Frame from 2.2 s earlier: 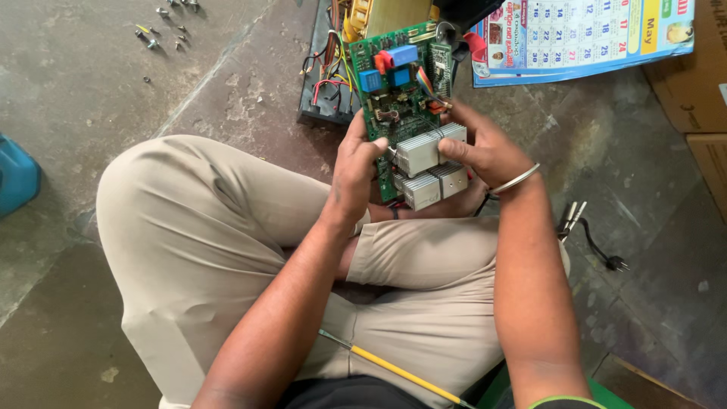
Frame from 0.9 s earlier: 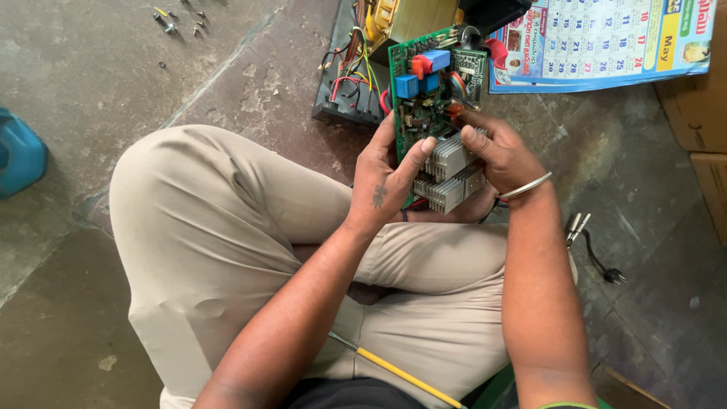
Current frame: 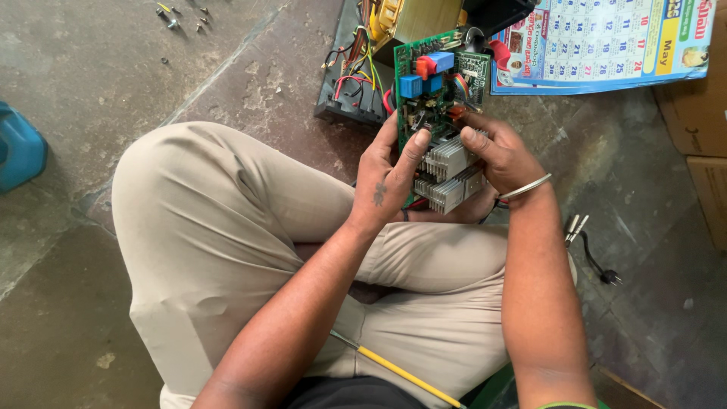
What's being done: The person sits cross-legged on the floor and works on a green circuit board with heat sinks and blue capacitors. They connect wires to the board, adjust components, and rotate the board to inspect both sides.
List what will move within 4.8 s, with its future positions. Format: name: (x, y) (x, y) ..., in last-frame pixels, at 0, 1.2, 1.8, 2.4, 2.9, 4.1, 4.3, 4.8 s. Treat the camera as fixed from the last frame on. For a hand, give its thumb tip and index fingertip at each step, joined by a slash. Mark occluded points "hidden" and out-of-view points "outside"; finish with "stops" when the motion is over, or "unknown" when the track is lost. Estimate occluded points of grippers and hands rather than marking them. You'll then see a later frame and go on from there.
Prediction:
left hand: (427, 134)/(419, 102) (407, 139)/(420, 105) (405, 133)/(422, 104) (394, 137)/(408, 108) (403, 136)/(418, 106) (390, 139)/(412, 106) stops

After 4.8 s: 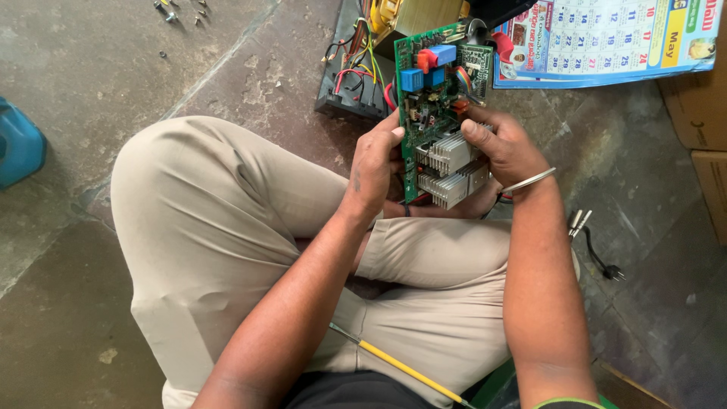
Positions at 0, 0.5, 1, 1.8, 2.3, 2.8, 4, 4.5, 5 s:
left hand: (394, 132)/(413, 100) (395, 131)/(415, 101) (396, 125)/(413, 100) (400, 136)/(417, 100) (403, 151)/(421, 103) (409, 149)/(419, 103) (411, 142)/(422, 111) stops
right hand: (466, 126)/(448, 109) (465, 125)/(448, 110) (464, 126)/(447, 111) (464, 126)/(447, 111) (461, 126)/(446, 110) (459, 126)/(445, 108) (463, 134)/(463, 96) (462, 133)/(460, 100) (460, 136)/(459, 101)

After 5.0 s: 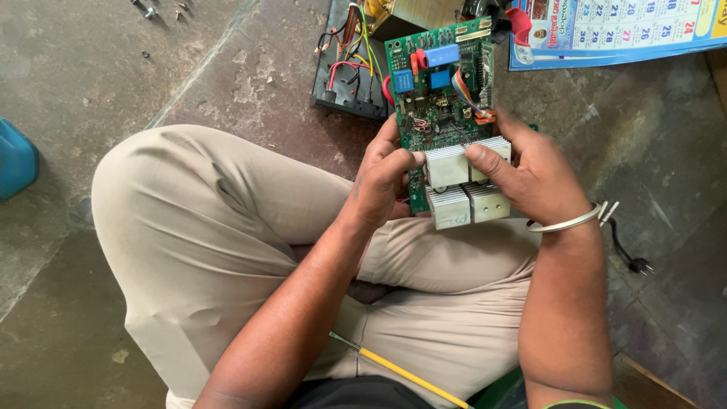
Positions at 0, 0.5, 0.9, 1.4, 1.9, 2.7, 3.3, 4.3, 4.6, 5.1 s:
green circuit board with heat sinks: (448, 124) (446, 124) (443, 123) (462, 133) (461, 141) (462, 134) (469, 140) (466, 140) (457, 133) (459, 139)
left hand: (415, 156)/(426, 115) (413, 155)/(425, 114) (412, 154)/(423, 117) (428, 159)/(440, 121) (417, 156)/(445, 110) (407, 126)/(441, 108) (401, 124)/(438, 94) (431, 74)/(460, 50) (416, 83)/(447, 53) (394, 128)/(407, 70)
right hand: (470, 150)/(470, 105) (466, 150)/(465, 107) (465, 151)/(468, 103) (490, 155)/(494, 118) (538, 153)/(506, 131) (545, 128)/(518, 136) (534, 166)/(545, 142) (543, 163)/(521, 148) (534, 145)/(507, 143) (551, 155)/(512, 157)

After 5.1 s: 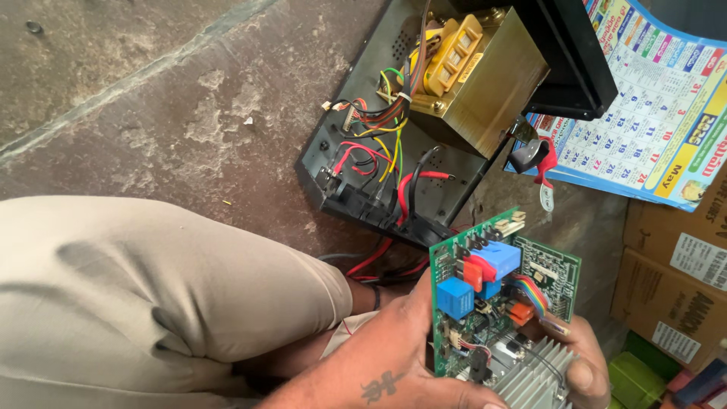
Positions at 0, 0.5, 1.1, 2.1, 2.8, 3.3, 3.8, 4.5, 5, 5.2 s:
green circuit board with heat sinks: (502, 322) (498, 322) (487, 316) (485, 313) (483, 310) (484, 312) (485, 316) stops
left hand: outside/(494, 251) outside/(484, 253) (484, 400)/(491, 264) (477, 391)/(494, 274) (478, 383)/(495, 274) (484, 380)/(495, 258) (530, 315)/(533, 212) (515, 340)/(516, 228) (481, 399)/(479, 271) (481, 403)/(476, 267)
right hand: (582, 363)/(509, 299) (583, 358)/(528, 303) (596, 385)/(531, 310) (568, 375)/(523, 294) (565, 371)/(526, 290) (569, 368)/(523, 302) (566, 369)/(526, 306) (568, 372)/(526, 308) (554, 378)/(506, 283) (555, 375)/(508, 275)

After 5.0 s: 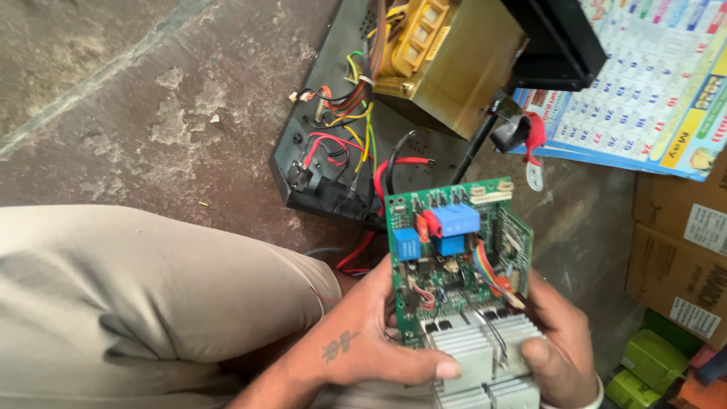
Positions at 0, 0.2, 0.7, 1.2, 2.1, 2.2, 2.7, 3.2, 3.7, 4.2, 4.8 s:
green circuit board with heat sinks: (461, 290) (462, 296) (458, 296) (449, 296) (442, 274) (439, 269) (424, 249) (434, 217) (449, 182) (456, 193) (550, 276)
left hand: (451, 371)/(455, 245) (454, 376)/(451, 242) (461, 371)/(464, 260) (460, 373)/(469, 267) (459, 354)/(447, 237) (457, 350)/(443, 234) (456, 333)/(424, 221) (411, 278)/(390, 195) (368, 232)/(358, 185) outside outside
right hand: (534, 348)/(493, 258) (534, 344)/(493, 249) (535, 314)/(488, 229) (527, 309)/(477, 227) (532, 290)/(477, 217) (541, 274)/(486, 209) (439, 326)/(497, 216) (419, 270)/(510, 200) (426, 203)/(492, 173) (474, 223)/(527, 170) outside

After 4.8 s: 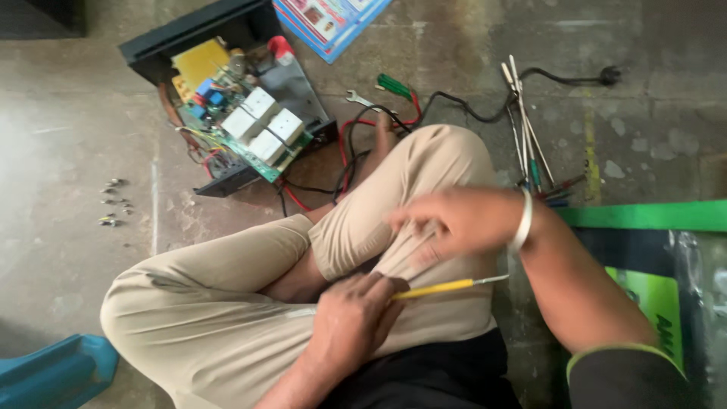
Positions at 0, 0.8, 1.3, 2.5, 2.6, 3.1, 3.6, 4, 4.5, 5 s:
green circuit board with heat sinks: (248, 122) (248, 122) (248, 122) (248, 122) (248, 122) (280, 119) (270, 130) (306, 197) (310, 204) (271, 151)
long yellow screwdriver: (437, 289) (572, 82) (424, 99) (417, 56) (414, 59) (406, 75) (391, 104) (391, 104) (391, 104) hidden
green-handled screwdriver: (394, 86) (394, 86) (420, 93) (339, 83) (339, 83) (339, 83) (339, 83) (339, 83) (339, 83) hidden
left hand: (404, 305)/(400, 292) (217, 213)/(212, 206) (207, 227)/(200, 222) (274, 198)/(278, 204) (258, 169)/(254, 170) (246, 112)/(225, 102) (241, 114)/(232, 106) (269, 135)/(274, 123) (295, 190)/(285, 169) (236, 193)/(186, 146)
right hand: (418, 265)/(386, 225) (556, 62)/(551, 51) (444, 113)/(423, 101) (435, 78)/(442, 70) (436, 82)/(442, 73) (347, 81)/(357, 67) (309, 162)/(315, 90) (379, 200)/(348, 146) (358, 240)/(350, 168) (352, 168)/(344, 108)

